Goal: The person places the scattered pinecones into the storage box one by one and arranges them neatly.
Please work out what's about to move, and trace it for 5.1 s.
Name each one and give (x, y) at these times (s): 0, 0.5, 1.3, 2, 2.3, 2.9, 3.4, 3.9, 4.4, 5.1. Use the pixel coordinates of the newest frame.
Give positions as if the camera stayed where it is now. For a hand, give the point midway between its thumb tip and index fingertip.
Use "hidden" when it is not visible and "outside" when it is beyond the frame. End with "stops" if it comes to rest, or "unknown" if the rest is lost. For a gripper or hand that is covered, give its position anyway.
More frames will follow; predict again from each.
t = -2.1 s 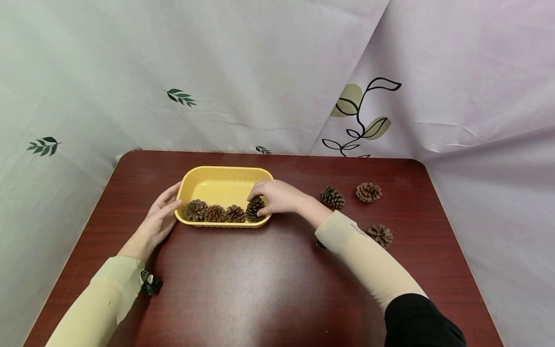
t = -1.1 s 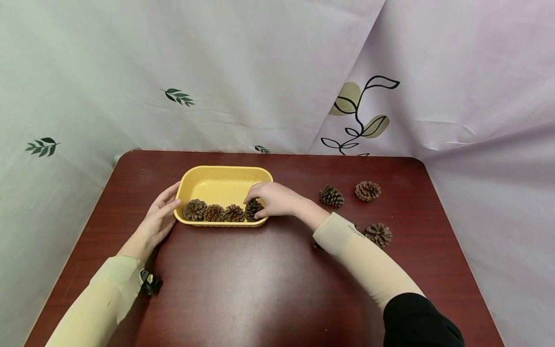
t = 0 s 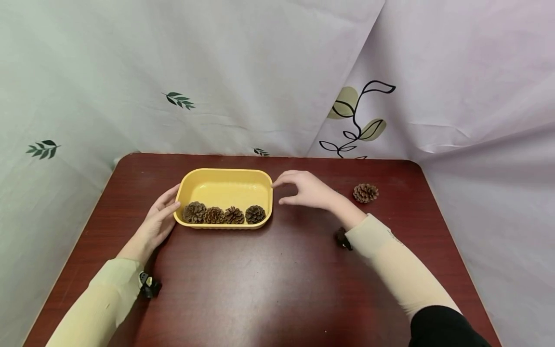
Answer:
brown pinecone: (330, 199) (330, 199) (330, 199) (331, 196) (330, 195) (330, 194) (326, 191) (316, 184) (297, 175) (269, 177)
right hand: (271, 195) (309, 188) (334, 197) (335, 197) (333, 196) (330, 195) (327, 190) (316, 181) (296, 173) (267, 174)

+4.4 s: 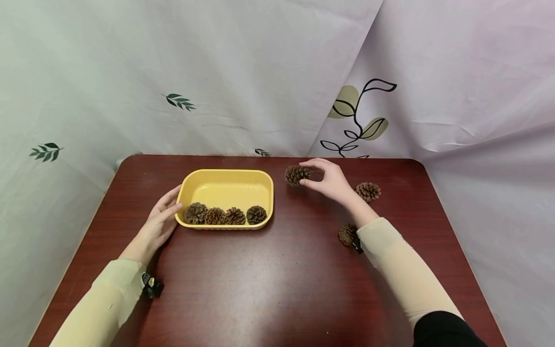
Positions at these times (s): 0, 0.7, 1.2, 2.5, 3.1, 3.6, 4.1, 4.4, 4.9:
brown pinecone: (297, 175) (270, 177) (251, 186) (216, 193) (207, 194) (206, 194) (203, 191) stops
right hand: (297, 173) (268, 174) (247, 182) (208, 189) (198, 191) (195, 190) (191, 188) (192, 187) (197, 186)

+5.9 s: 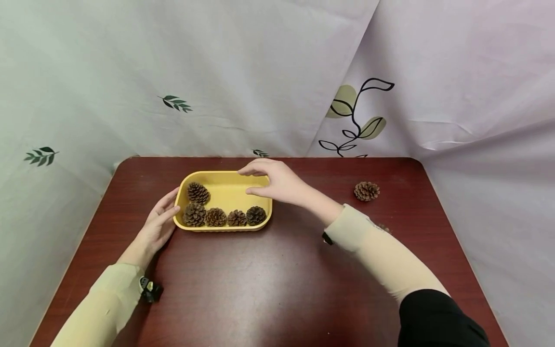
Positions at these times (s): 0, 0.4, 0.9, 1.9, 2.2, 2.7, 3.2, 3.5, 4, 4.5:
brown pinecone: (367, 191) (367, 191) (367, 191) (367, 191) (367, 191) (367, 191) (367, 191) (366, 190) (359, 185) (343, 182)
right hand: (237, 182) (273, 175) (314, 174) (365, 180) (369, 184) (370, 189) (369, 189) (368, 188) (361, 181) (344, 176)

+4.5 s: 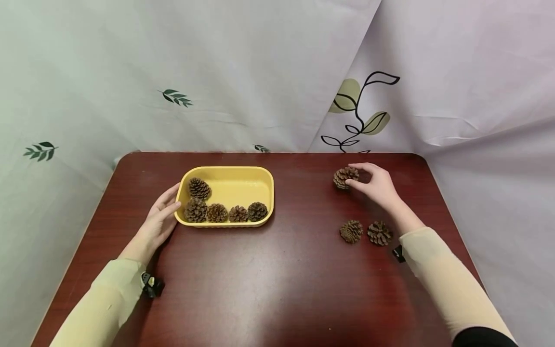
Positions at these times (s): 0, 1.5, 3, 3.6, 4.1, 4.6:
brown pinecone: (346, 178) (265, 175) (223, 192) stops
right hand: (346, 172) (259, 169) (212, 187) (207, 191) (206, 193) (211, 191)

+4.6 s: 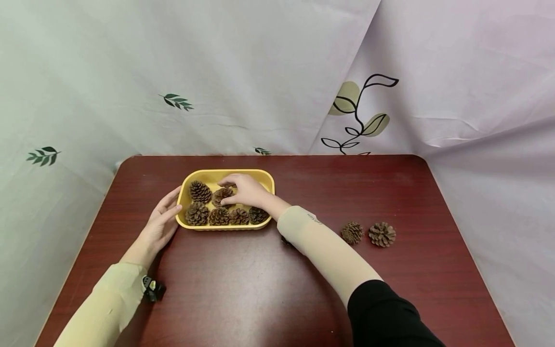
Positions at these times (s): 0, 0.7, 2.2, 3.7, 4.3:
right hand: (212, 194) (230, 186) (323, 198) (355, 233) (350, 231)

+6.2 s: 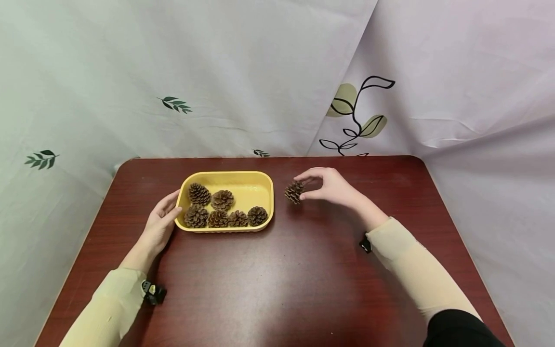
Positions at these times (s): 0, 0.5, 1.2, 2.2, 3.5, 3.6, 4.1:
brown pinecone: (295, 192) (277, 186) (256, 186) (243, 197) (239, 201) stops
right hand: (293, 189) (276, 182) (252, 184) (237, 195) (230, 198) (230, 198) (231, 193)

